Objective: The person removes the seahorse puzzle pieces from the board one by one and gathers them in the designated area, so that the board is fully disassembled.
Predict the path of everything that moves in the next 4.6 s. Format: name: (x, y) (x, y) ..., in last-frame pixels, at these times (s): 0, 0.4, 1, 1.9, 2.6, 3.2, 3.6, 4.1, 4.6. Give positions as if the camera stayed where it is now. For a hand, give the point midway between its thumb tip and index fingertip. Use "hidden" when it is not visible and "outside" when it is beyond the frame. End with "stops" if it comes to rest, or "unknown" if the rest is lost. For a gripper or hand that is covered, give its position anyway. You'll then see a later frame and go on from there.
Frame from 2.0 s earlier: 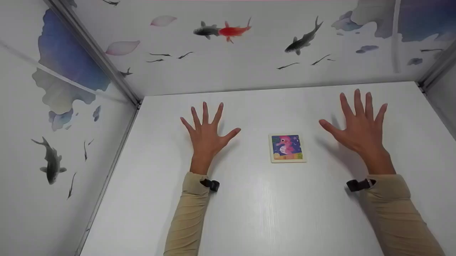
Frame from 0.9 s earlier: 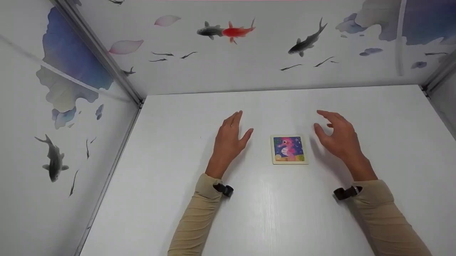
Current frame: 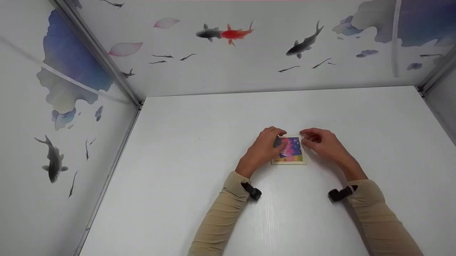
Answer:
blue corner puzzle piece with bubbles: (295, 142) (295, 142) (295, 142) (296, 141) (296, 141) (294, 138) (279, 136) (265, 139) (264, 140)
left hand: (288, 139) (295, 141) (298, 143) (298, 142) (297, 141) (295, 137) (281, 136) (267, 139) (265, 141)

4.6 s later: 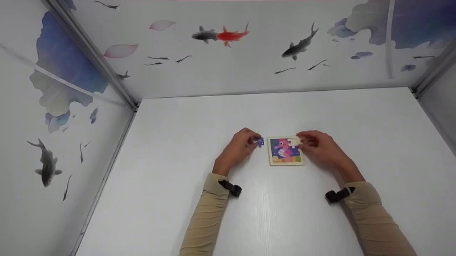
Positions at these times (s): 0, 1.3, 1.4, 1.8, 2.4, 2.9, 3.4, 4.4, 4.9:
left hand: (261, 142) (292, 145) (292, 145) (291, 145) (292, 144) (292, 143) (289, 143) (287, 144) (281, 142)

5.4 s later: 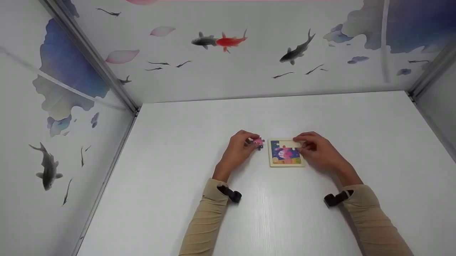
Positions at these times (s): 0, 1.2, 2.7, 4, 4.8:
pink seahorse head puzzle piece: (259, 142) (248, 145) stops
left hand: (262, 142) (252, 146) (281, 150) stops

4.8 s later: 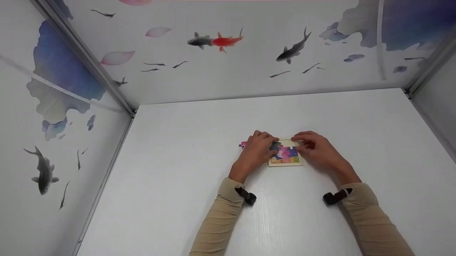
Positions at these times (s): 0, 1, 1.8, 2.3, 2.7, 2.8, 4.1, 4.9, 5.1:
dark teal corner puzzle piece: (275, 146) (246, 141) (233, 144) stops
left hand: (280, 146) (253, 141) (239, 144) (240, 146) (240, 146) (240, 146) (291, 153) stops

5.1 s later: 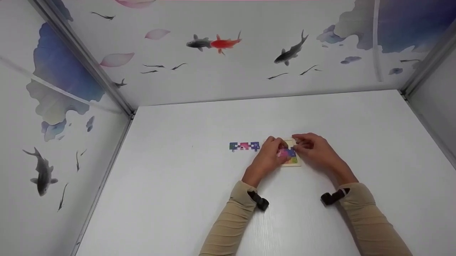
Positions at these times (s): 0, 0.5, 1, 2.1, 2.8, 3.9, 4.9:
blue-purple edge puzzle piece: (291, 152) (291, 151) (291, 151) (284, 149) (265, 148) (256, 153) (253, 153)
left hand: (290, 152) (291, 151) (291, 151) (286, 150) (266, 148) (258, 153) (269, 151)

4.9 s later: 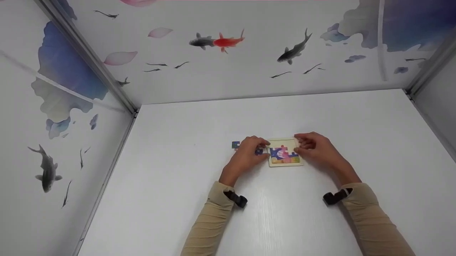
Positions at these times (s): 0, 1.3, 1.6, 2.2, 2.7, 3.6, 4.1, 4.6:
pink and white seahorse body puzzle piece: (283, 152) (283, 152) (283, 151) (283, 150) (284, 150) (283, 150) (279, 147) (272, 149)
left hand: (272, 150) (289, 151) (289, 150) (288, 149) (288, 149) (287, 150) (281, 144) (273, 147)

